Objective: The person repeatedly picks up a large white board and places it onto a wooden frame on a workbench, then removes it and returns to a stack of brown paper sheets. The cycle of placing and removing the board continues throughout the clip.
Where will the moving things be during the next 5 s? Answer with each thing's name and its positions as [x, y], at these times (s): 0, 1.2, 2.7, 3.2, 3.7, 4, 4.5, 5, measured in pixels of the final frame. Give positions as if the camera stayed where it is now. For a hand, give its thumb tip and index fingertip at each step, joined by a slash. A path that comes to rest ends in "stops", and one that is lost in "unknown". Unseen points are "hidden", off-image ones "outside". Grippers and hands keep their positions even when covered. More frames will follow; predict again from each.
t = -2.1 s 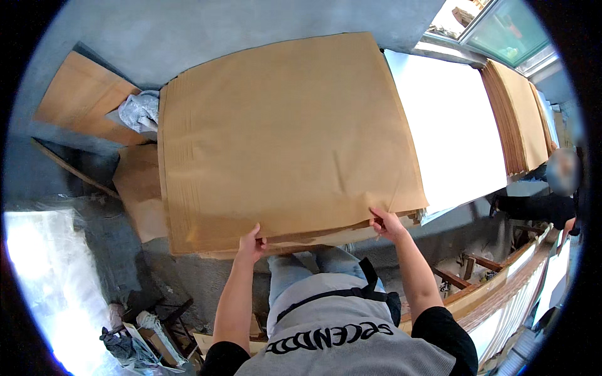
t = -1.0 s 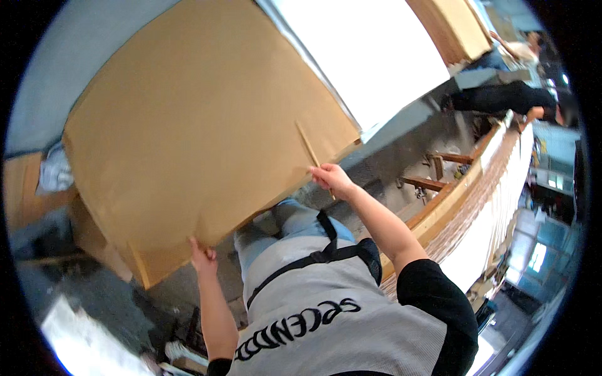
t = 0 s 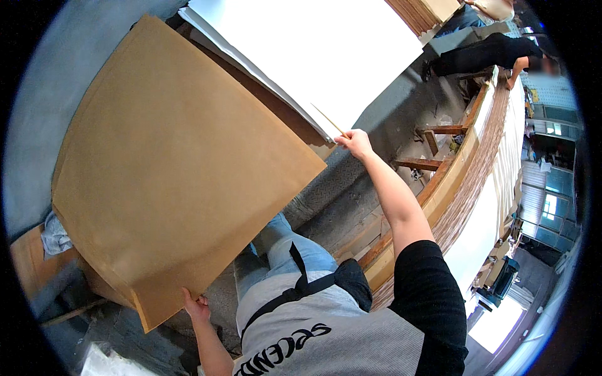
bunch of brown paper sheets: [179, 169] [169, 171] [261, 218] [234, 252] [151, 284] [152, 283] [140, 279] [126, 284]
large white sheet: [310, 52] [303, 43] [135, 233] [141, 230] [156, 238] [160, 242] [163, 242] [160, 228]
thin wooden stick: [331, 122] [341, 113] [291, 202] [299, 176] [306, 154] [310, 158] [365, 140] [306, 175]
left hand: [182, 288]/[192, 290] [186, 287]/[194, 285] [206, 276]/[213, 276] [202, 292]/[205, 291] [192, 301]/[197, 294] stops
right hand: [337, 136]/[341, 139] [356, 115]/[355, 116] [272, 197]/[269, 198] [286, 146]/[290, 152] [316, 154]/[319, 155] [318, 156]/[322, 159] [345, 146]/[343, 153] [300, 185]/[301, 192]

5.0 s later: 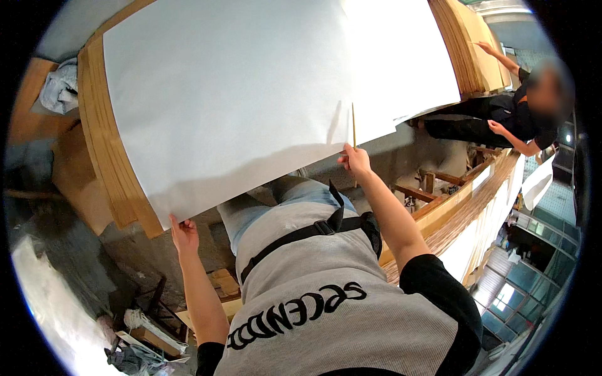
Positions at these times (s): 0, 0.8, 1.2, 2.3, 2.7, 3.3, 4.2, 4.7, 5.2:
bunch of brown paper sheets: [118, 160] [140, 183] [137, 179] [546, 238] [541, 276] [466, 348] [453, 256] stops
large white sheet: [240, 94] [222, 106] [227, 105] [570, 237] hidden hidden [424, 286] [425, 284] [428, 280]
thin wooden stick: [354, 139] [368, 135] [366, 131] [504, 314] [491, 345] [446, 330] [361, 289] [369, 291] [367, 289]
left hand: [171, 216]/[178, 214] [184, 203]/[192, 204] [184, 204]/[191, 205] unknown
right hand: [346, 145]/[341, 153] [359, 133]/[358, 142] [354, 133]/[352, 141] [511, 299]/[506, 297] [498, 361]/[502, 356] outside [368, 289]/[359, 286] [375, 291]/[368, 285] [372, 291]/[365, 286]

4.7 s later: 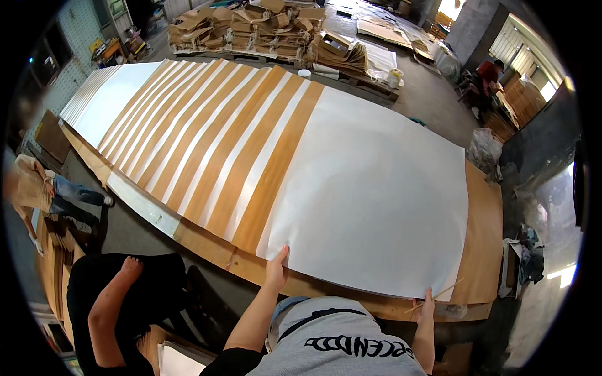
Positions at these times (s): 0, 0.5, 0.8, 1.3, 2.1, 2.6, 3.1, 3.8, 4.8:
bunch of brown paper sheets: [280, 169] [278, 168] [280, 166] [278, 170] [272, 174] [277, 173] [288, 162] [299, 152] hidden
large white sheet: [372, 193] [365, 195] [357, 204] [358, 207] [363, 210] [378, 223] [388, 216] [388, 215] hidden
thin wooden stick: [435, 296] [434, 297] [433, 300] [431, 300] [432, 298] [433, 297] [438, 300] [421, 296] outside
left hand: [286, 248]/[287, 242] [270, 247]/[270, 244] [256, 246]/[258, 250] [254, 245]/[256, 251] [265, 248]/[258, 247] [301, 270]/[302, 266] [295, 267]/[295, 265] [285, 260]/[286, 258] [432, 352]/[432, 354]
right hand: [432, 288]/[426, 288] [432, 288]/[427, 288] [434, 290]/[428, 290] [433, 289]/[427, 288] [430, 290]/[426, 289] [426, 292]/[420, 293] [426, 298]/[418, 299] [414, 303]/[407, 306] outside

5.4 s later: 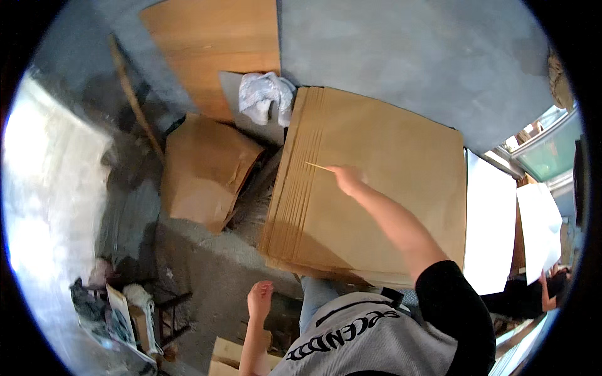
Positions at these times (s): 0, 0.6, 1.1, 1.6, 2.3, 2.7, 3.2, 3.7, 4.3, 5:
thin wooden stick: [321, 166] [329, 166] [333, 173] [345, 187] [387, 254] [383, 265] [433, 260] [436, 254] [430, 259] hidden
bunch of brown paper sheets: [381, 183] [381, 183] [381, 183] [381, 183] [381, 199] [389, 211] [390, 195] [390, 192] [385, 192] [395, 209]
left hand: [271, 287]/[272, 285] [294, 237]/[298, 229] [291, 257]/[294, 248] [294, 231]/[295, 226] [298, 240]/[304, 233] [342, 254]/[343, 256] [336, 257]/[333, 257] [334, 251]/[334, 258] [334, 266]/[332, 263] [311, 259]/[312, 266]
right hand: [340, 176]/[334, 173] [346, 174]/[339, 171] [349, 183]/[342, 178] [362, 202]/[355, 195] [390, 272]/[388, 273] [379, 287]/[375, 289] [425, 267]/[423, 274] [429, 264]/[427, 270] [422, 268]/[421, 272] [445, 294]/[442, 298]

